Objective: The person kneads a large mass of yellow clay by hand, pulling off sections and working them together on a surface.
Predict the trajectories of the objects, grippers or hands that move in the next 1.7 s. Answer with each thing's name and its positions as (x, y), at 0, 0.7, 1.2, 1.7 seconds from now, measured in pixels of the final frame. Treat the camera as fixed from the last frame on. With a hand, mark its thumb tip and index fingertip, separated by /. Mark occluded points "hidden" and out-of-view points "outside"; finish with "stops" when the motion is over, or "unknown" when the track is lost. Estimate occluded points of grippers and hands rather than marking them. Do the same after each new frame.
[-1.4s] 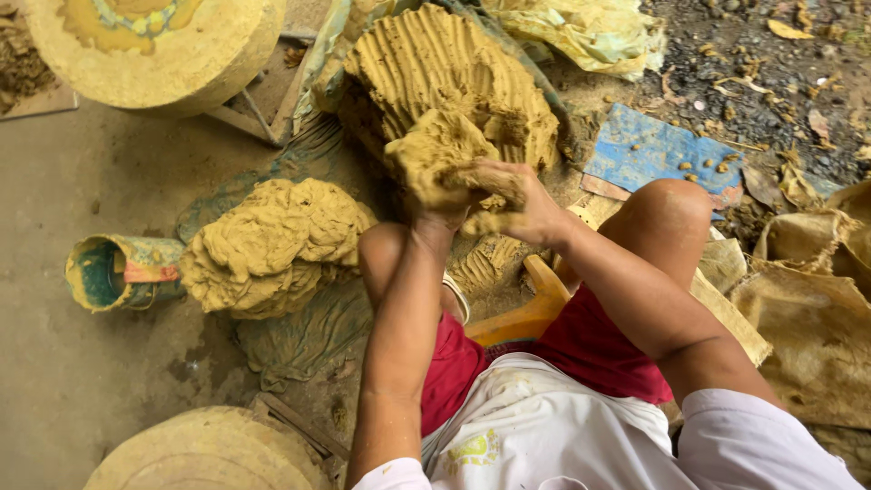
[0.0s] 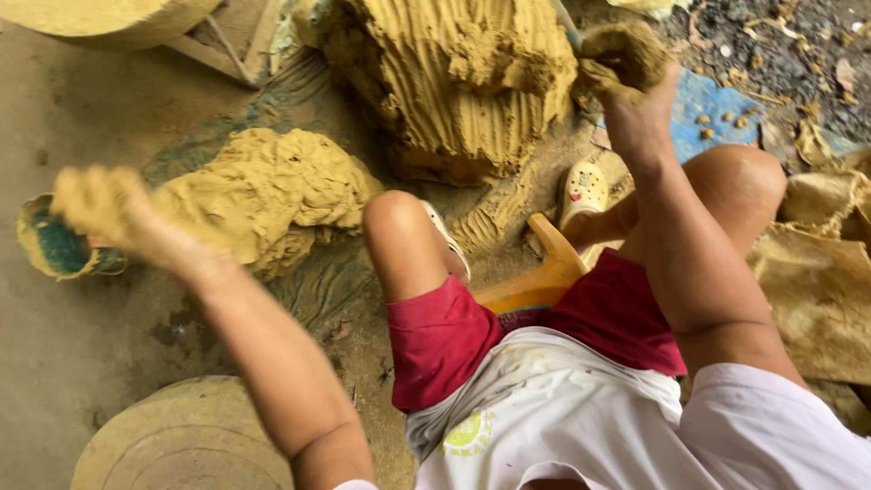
rough chunk of yellow clay: (623, 57) (473, 65) (490, 99) (482, 122)
left hand: (205, 141)/(151, 127) (417, 97)/(408, 82) (460, 120)/(423, 75) (431, 130)/(410, 71)
right hand: (594, 71)/(612, 44) (491, 87)/(492, 69) (504, 125)/(511, 100) (523, 126)/(524, 63)

